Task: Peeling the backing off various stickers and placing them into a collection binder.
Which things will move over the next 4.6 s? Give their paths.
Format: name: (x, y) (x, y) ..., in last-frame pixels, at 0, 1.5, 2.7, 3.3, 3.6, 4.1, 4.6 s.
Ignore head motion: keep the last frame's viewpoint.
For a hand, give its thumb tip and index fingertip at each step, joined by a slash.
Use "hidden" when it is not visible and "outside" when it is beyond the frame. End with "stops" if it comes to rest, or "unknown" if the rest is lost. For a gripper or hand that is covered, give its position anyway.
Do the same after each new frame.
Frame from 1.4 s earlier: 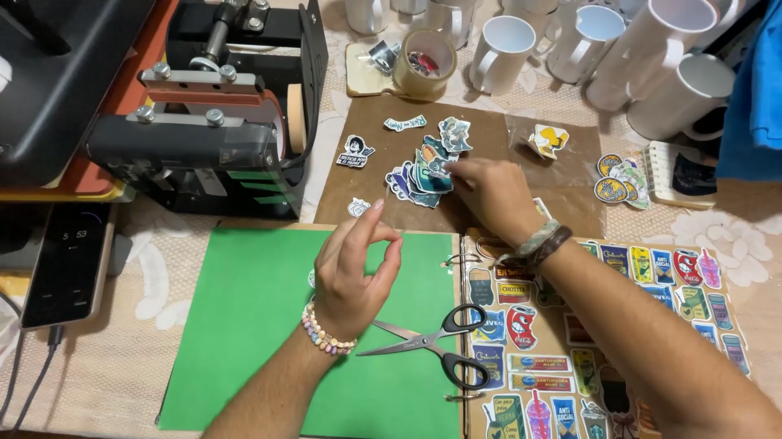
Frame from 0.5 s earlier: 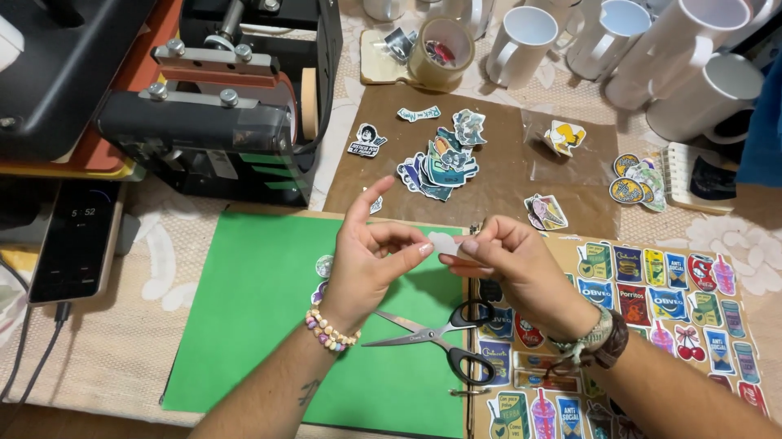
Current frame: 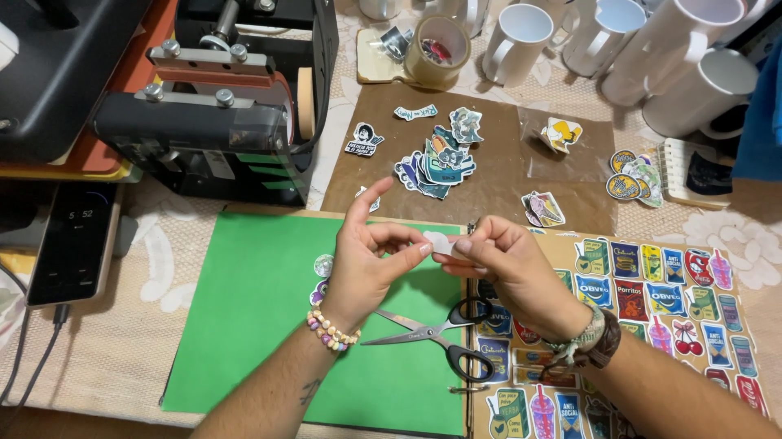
black-handled scissors: (433, 333) (418, 337) (434, 321) (534, 342) (535, 343) (535, 339) (541, 311)
purple glasses sticker: (437, 243) (392, 317) hidden (343, 292) stops
left hand: (430, 249)/(390, 182) (308, 209)/(310, 185) (417, 250)/(417, 246) (518, 287)/(524, 273) (526, 282)/(533, 271) (518, 274)/(521, 266) (475, 257)/(450, 170)
right hand: (458, 242)/(469, 251) (435, 344)/(424, 332) (473, 342)/(449, 326) (502, 410)/(516, 362) (497, 400)/(516, 364) (495, 377)/(519, 346) (541, 319)/(559, 291)

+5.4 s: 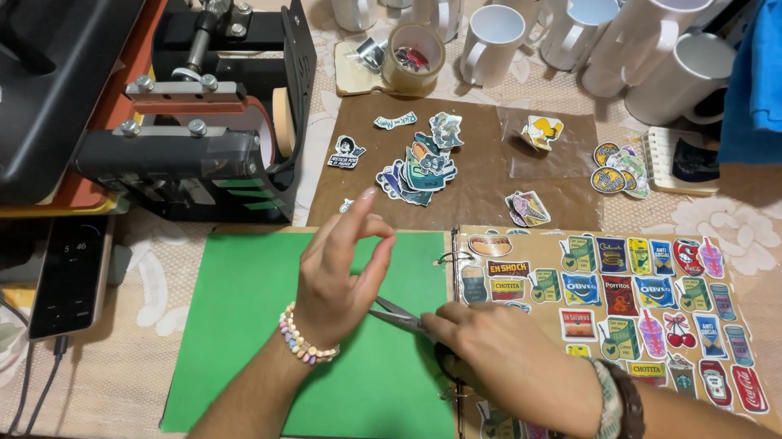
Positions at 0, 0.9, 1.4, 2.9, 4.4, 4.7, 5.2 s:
dark bear sticker: hidden (429, 168) (435, 174) (472, 281) (520, 299) (524, 326) (406, 319)
left hand: (388, 234)/(366, 196) (366, 234)/(329, 188) (367, 233)/(330, 188) (458, 287)/(430, 199) (497, 301)/(469, 224) (451, 275)/(438, 228) (405, 318)/(391, 240)
right hand: (467, 352)/(426, 329) (438, 184)/(431, 162) (435, 189)/(429, 160) (485, 305)/(482, 297) (533, 314)/(531, 314) (541, 336)/(534, 347) (450, 336)/(439, 333)

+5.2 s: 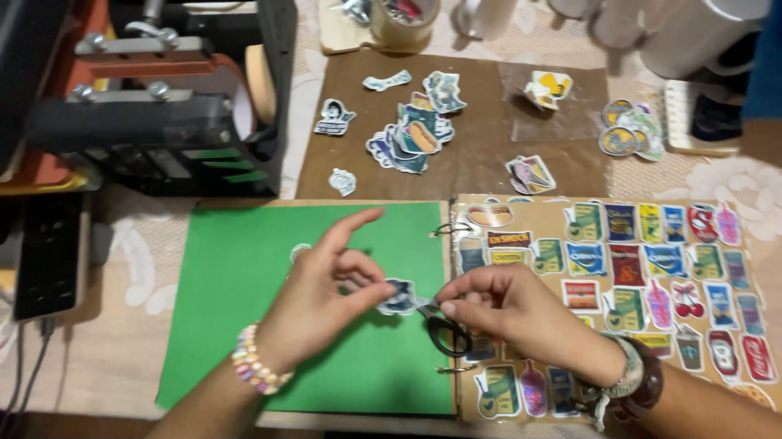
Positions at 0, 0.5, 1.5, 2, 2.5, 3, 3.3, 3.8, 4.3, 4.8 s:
dark bear sticker: (396, 296) (297, 274) (294, 280) stops
hot dog sticker: (422, 135) (422, 135) (422, 135) (429, 133) (438, 130) (496, 238) (496, 253) (484, 274) (510, 206) (528, 158)
left hand: (397, 294)/(381, 212) (323, 268)/(323, 238) (397, 237)/(393, 186) (423, 161)/(422, 165) (433, 134)/(426, 127) (483, 251)/(497, 222) (487, 269)/(504, 239) (498, 292)/(496, 261) (481, 284)/(495, 257) (265, 236)/(265, 224)
right hand: (444, 311)/(434, 308) (406, 271)/(408, 266) (440, 271)/(441, 261) (620, 238)/(625, 242) (577, 248)/(580, 246) (508, 253)/(510, 252) (507, 256)/(511, 253) (520, 267)/(517, 272) (550, 250)/(554, 245) (511, 231)/(502, 208)

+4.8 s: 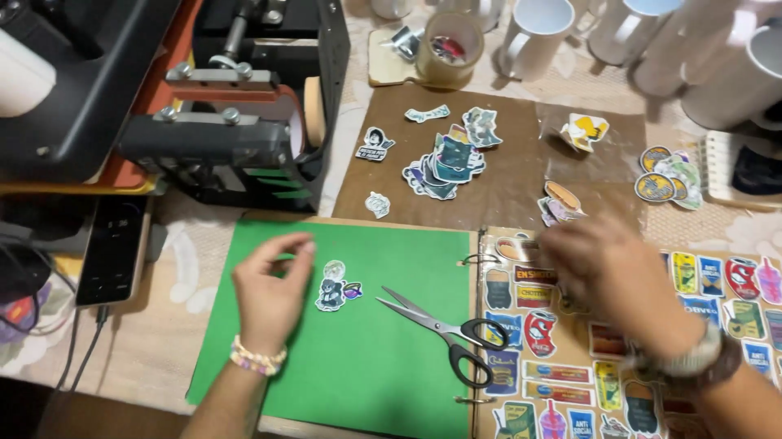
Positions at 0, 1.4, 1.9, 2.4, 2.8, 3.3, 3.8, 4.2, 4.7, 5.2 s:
black-handled scissors: (442, 328) (515, 361) (540, 365) (535, 360) (547, 339) (534, 331) (440, 324) (448, 334) stops
teal cartoon character sticker: hidden hidden hidden hidden hidden hidden hidden (458, 150) (459, 117) (475, 107)
left hand: (309, 248)/(310, 236) (448, 290)/(452, 283) (518, 302)/(523, 292) (516, 303)/(522, 290) (472, 304)/(436, 201) (480, 283)/(458, 184) (425, 236)/(373, 186) (386, 213)/(348, 176) (389, 220)/(360, 185) (396, 225)/(351, 180)
right hand: (545, 264)/(537, 241) (493, 430)/(511, 383) (519, 428)/(537, 386) (506, 411)/(534, 389) (544, 362)/(561, 339) (581, 342)/(565, 314) (472, 376)/(459, 330) (460, 164)/(454, 147) (455, 139)/(451, 124) (469, 102)/(470, 110)

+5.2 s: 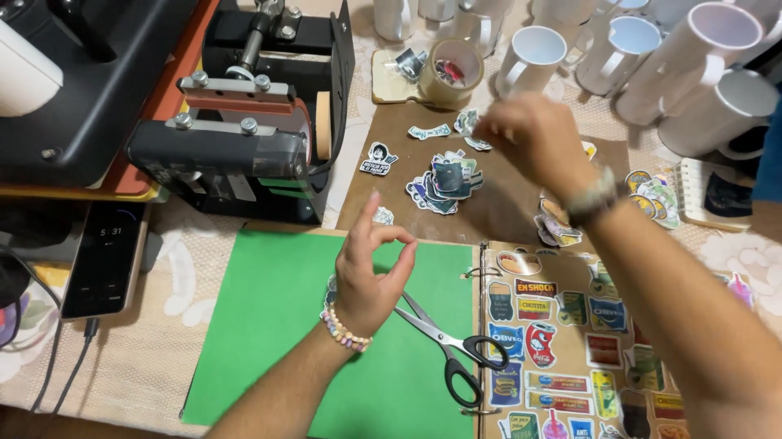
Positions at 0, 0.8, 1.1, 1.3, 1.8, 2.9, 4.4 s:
yellow packet sticker: hidden (574, 341) (571, 343) (571, 332) (563, 341) (559, 239) (559, 239)
left hand: (411, 244)/(373, 199) (574, 348)/(529, 209) (582, 358)/(537, 222) (578, 347)/(529, 217) (568, 353)/(507, 222) (511, 334)/(516, 305) (482, 308)/(480, 307)
right hand: (479, 128)/(481, 135) (607, 414)/(595, 386) (603, 424)/(590, 398) (621, 410)/(683, 297) (573, 376)/(569, 330) (523, 320)/(526, 318) (474, 397)/(468, 354)

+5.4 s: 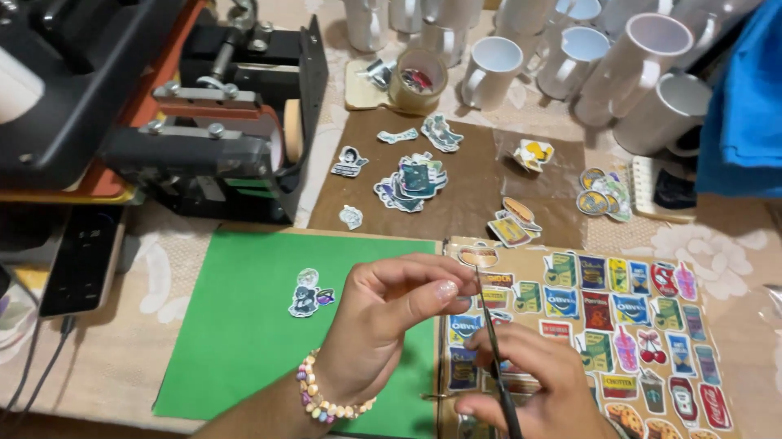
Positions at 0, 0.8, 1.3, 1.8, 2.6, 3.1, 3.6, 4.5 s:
black-handled scissors: (495, 348) (497, 348) (507, 344) (496, 328) (406, 318) stops
dark teal rectangular sticker: (415, 178) (415, 178) (415, 178) (415, 178) (415, 178) (415, 176) (422, 165) (460, 286)
left hand: (454, 289)/(461, 290) (464, 289)/(472, 286) (448, 290)/(450, 287) (431, 280)/(400, 193) (382, 255)/(343, 226) (374, 252)/(343, 219) (373, 249)/(341, 217) (452, 291)/(444, 279)
right hand: (456, 410)/(471, 351) (464, 401)/(496, 362) (476, 372)/(501, 341) (521, 338)/(511, 310) (428, 322)/(418, 316) (413, 188)/(429, 167) (426, 162)/(431, 157) (474, 321)/(473, 310)

